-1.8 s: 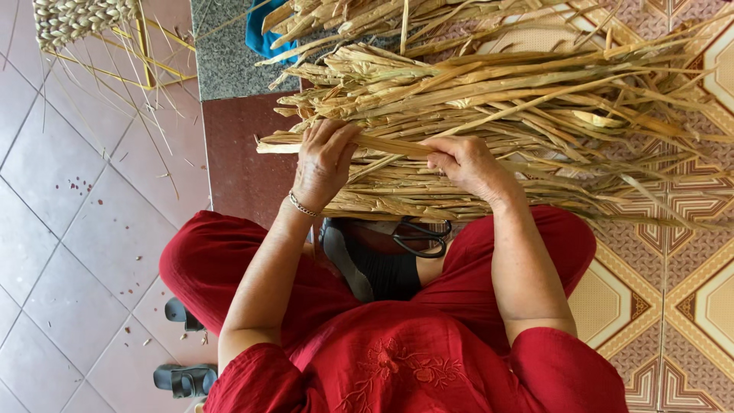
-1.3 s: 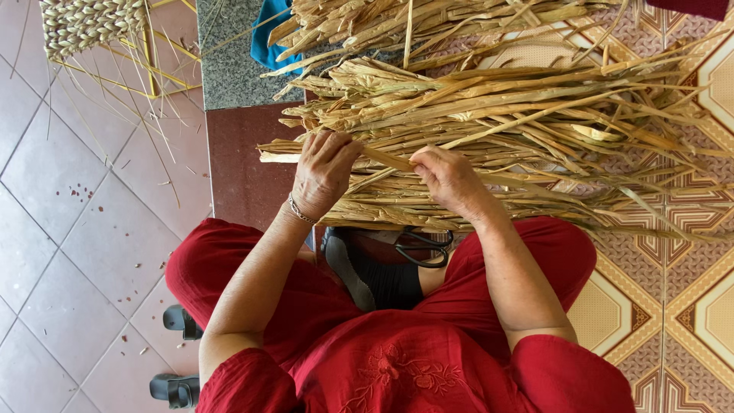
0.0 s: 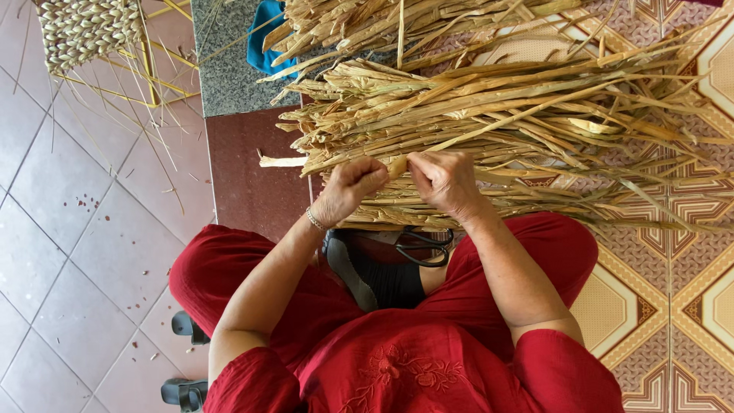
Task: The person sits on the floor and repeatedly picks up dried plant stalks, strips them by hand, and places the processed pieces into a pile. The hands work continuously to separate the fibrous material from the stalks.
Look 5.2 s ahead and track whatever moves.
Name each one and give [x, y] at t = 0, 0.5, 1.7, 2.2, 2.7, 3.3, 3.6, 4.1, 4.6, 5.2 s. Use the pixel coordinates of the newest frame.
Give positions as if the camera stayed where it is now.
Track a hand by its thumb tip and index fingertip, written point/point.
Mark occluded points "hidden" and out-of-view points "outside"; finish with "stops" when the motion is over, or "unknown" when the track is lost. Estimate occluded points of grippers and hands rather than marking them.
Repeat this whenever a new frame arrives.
flat tan dried stalk: [396, 166] [401, 171] [396, 178] [435, 149] [393, 161] [388, 161] [389, 164] [397, 172] [404, 173] [387, 158]
left hand: [381, 173]/[382, 174] [397, 182]/[400, 157] [388, 172]/[387, 176] [378, 175]/[377, 156] [372, 165]/[373, 147] [370, 162]/[374, 168] [373, 161]/[371, 145] [384, 177]/[386, 184] [403, 181]/[404, 161] [380, 159]/[382, 153]
right hand: [411, 160]/[407, 155] [409, 163]/[407, 155] [398, 178]/[403, 184] [459, 145]/[452, 141] [411, 166]/[408, 153] [402, 169]/[404, 162] [405, 169]/[404, 169] [411, 162]/[408, 162] [408, 167]/[409, 164] [400, 167]/[399, 155]

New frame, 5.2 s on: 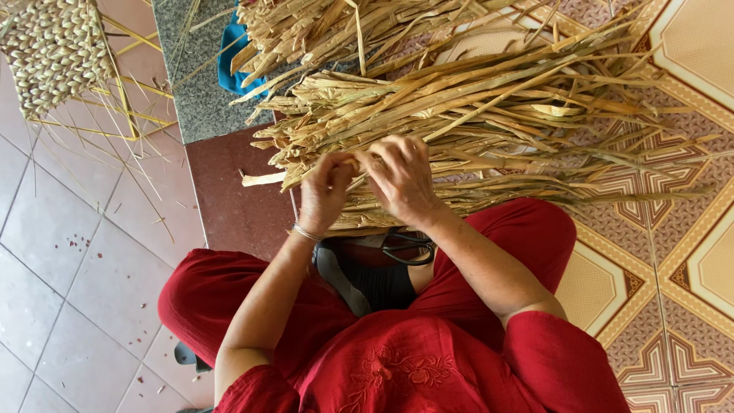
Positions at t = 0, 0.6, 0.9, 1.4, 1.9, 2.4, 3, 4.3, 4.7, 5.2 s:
tan dried stalk with pale end: hidden [423, 137] [411, 144] [391, 154] [383, 163] [375, 163] [386, 170] hidden hidden hidden
greenish dried stalk: hidden hidden hidden hidden hidden hidden hidden [449, 103] [485, 102] [517, 129]
left hand: [350, 167]/[351, 161] [294, 171]/[301, 168] [329, 174]/[329, 143] [362, 159]/[361, 152] [354, 158]/[359, 150] [362, 170]/[358, 165] [384, 178]/[382, 176] [398, 172]/[407, 158] [446, 145]/[443, 131] [495, 149]/[491, 170]
right hand: [369, 173]/[365, 161] [443, 125]/[434, 128] [418, 137]/[412, 139] [424, 144]/[426, 137] [402, 175]/[397, 172] [391, 172]/[389, 164] [396, 165]/[393, 161] [458, 116]/[450, 96] [477, 106]/[454, 105] [547, 96]/[528, 109]

